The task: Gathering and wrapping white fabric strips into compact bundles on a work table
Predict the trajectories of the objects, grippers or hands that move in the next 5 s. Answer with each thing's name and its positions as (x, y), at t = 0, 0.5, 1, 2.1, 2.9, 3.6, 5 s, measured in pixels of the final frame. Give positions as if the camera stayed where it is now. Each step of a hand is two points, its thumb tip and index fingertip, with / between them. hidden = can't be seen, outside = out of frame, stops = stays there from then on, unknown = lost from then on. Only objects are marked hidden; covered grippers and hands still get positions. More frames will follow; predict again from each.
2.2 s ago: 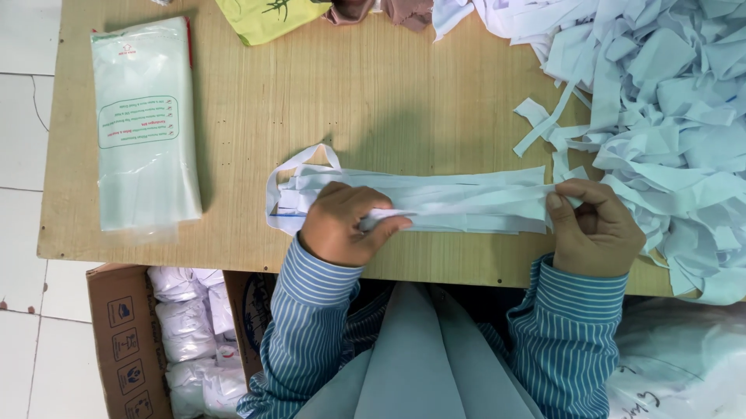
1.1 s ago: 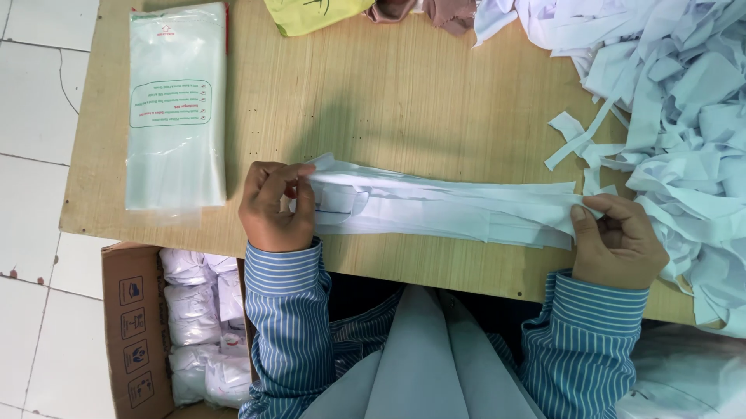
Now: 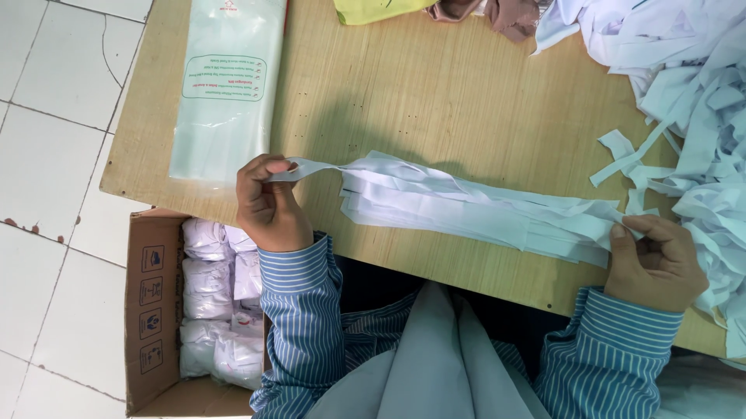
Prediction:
long narrow white fabric strip: (437, 193) (425, 201) (418, 184) (449, 203) (448, 204) hidden hidden
left hand: (280, 174)/(286, 167) (242, 174)/(242, 150) (223, 149)/(247, 128) (343, 167)/(358, 154) (446, 251)/(435, 188) (556, 256)/(564, 224) outside
right hand: (619, 222)/(630, 220) (626, 220)/(636, 214) (638, 222)/(642, 216) (569, 232)/(571, 226) (431, 256)/(458, 200) (643, 281)/(651, 271) outside

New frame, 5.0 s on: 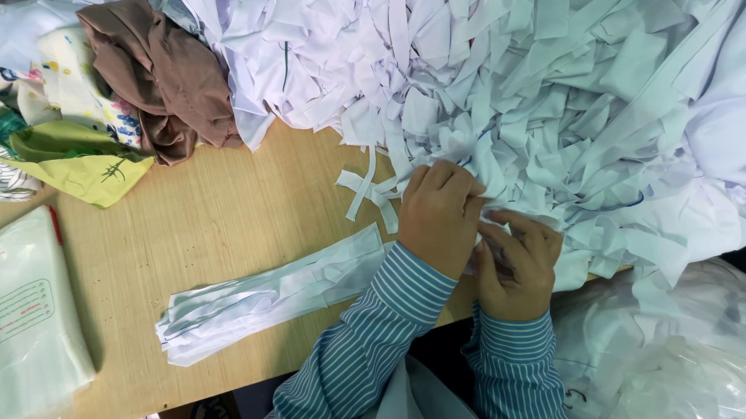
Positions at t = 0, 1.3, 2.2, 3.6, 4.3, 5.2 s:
wide white fabric piece with green line: (495, 209) (539, 224) (476, 234) (444, 263) (454, 263) (397, 369)
left hand: (478, 197)/(474, 193) (519, 283)/(499, 275) (447, 224)/(448, 201) (447, 296)/(422, 254) (433, 289)/(439, 276) (379, 357)/(411, 365)
right hand: (482, 231)/(479, 220) (566, 231)/(573, 214) (492, 287)/(488, 286) (464, 265)/(459, 251) (501, 224)/(491, 211) (460, 240)/(448, 222)

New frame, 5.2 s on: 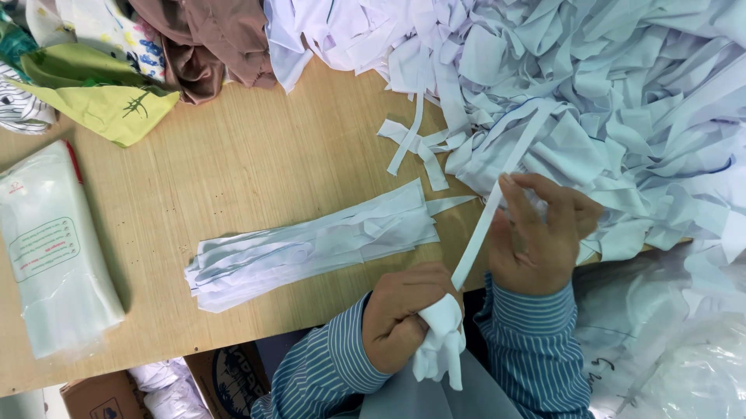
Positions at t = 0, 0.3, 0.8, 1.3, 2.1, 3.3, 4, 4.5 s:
wide white fabric piece with green line: (441, 332) (445, 275) (437, 301) (392, 279) (343, 278) (313, 241) (310, 242) (332, 247)
left hand: (427, 319)/(459, 329) (432, 265)/(440, 225) (416, 273)/(440, 275) (357, 256)/(379, 242) (238, 277)/(215, 245) (157, 270)/(100, 255) (178, 273)/(148, 254) (367, 306)/(290, 241)
right hand: (510, 202)/(503, 181) (510, 231)/(490, 223) (513, 251)/(491, 237) (478, 247)/(461, 215) (435, 239)/(443, 226) (492, 181)/(499, 174) (447, 180)/(449, 168) (395, 223)/(398, 203)

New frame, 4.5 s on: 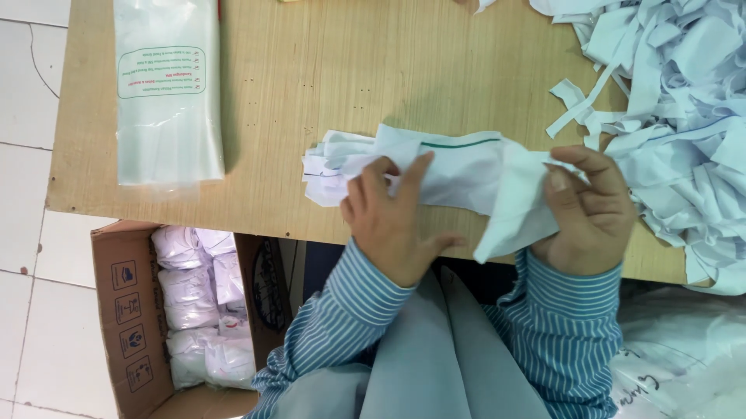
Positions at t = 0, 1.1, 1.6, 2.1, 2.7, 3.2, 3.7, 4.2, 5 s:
wide white fabric piece with green line: (466, 177) (413, 158) (402, 151) (407, 153) (419, 170) (409, 151) (416, 152) (453, 169) (424, 163)
left hand: (478, 246)/(425, 156) (337, 164)/(315, 129) (298, 160)/(281, 135) (332, 160)/(333, 153) (319, 159)/(311, 146) (306, 160)/(296, 137) (329, 152)/(343, 125) (406, 201)/(429, 163) (354, 146)/(335, 138)
right hand: (551, 173)/(560, 156) (537, 159)/(548, 145) (574, 187)/(577, 141) (378, 220)/(381, 177) (511, 205)/(541, 182) (513, 145)/(522, 133) (513, 135)/(505, 129) (461, 162)/(482, 132) (469, 211)/(473, 159)

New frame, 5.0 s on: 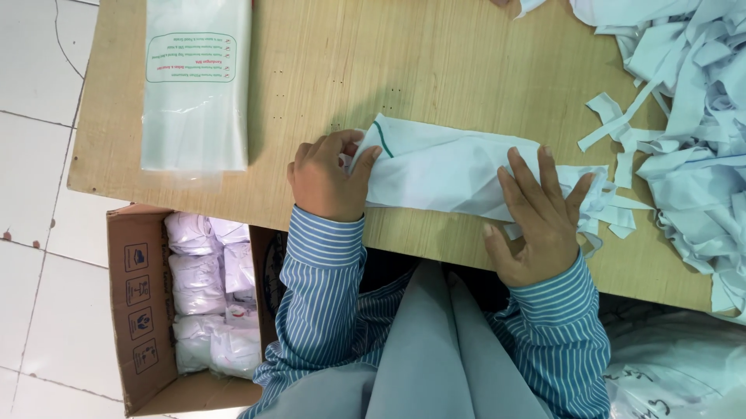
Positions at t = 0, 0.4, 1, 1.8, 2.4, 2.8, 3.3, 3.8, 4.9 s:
stack of white fabric strips: (590, 194) (590, 194) (590, 194) (590, 194) (590, 194) (590, 194) (550, 193) (548, 195) (488, 167)
left hand: (376, 149)/(358, 140) (354, 140)/(351, 154) (355, 130)/(350, 141) (482, 216)/(469, 177) (533, 245)/(531, 184) (540, 253)/(540, 192) (529, 248)/(514, 170) (521, 224)/(505, 176) (382, 203)/(379, 173)
right hand: (489, 223)/(497, 171) (512, 174)/(532, 152) (515, 169)/(521, 167) (581, 214)/(606, 203) (685, 207)/(691, 207) (580, 215)/(602, 195) (552, 183)/(556, 166) (586, 193)/(597, 181) (567, 142)/(581, 113)

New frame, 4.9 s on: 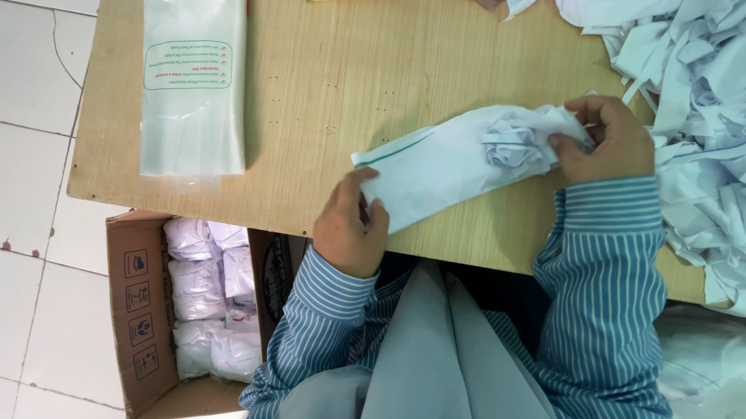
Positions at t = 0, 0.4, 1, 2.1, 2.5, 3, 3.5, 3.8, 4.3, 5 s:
stack of white fabric strips: (478, 165) (468, 160) (478, 158) (498, 171) (495, 173) (489, 205) (488, 205) (491, 197) (489, 195) (492, 219)
wide white fabric piece with green line: (449, 165) (449, 168) (458, 173) (486, 199) (483, 206) (486, 243) (489, 241) (491, 220) (488, 215) (491, 243)
left hand: (374, 203)/(371, 173) (358, 236)/(392, 191) (410, 229)/(415, 227) (460, 199)/(450, 184) (464, 207)/(460, 186) (485, 268)/(492, 241) (494, 281)/(487, 210) (473, 212)/(467, 187) (475, 203)/(465, 185) (478, 246)/(481, 220)
right hand: (556, 139)/(569, 111) (529, 124)/(549, 92) (407, 247)/(423, 220) (518, 211)/(537, 195) (477, 240)/(481, 219) (476, 279)/(489, 251) (498, 261)/(507, 235) (517, 221)/(522, 204) (486, 241)/(502, 210) (486, 257)/(503, 226)

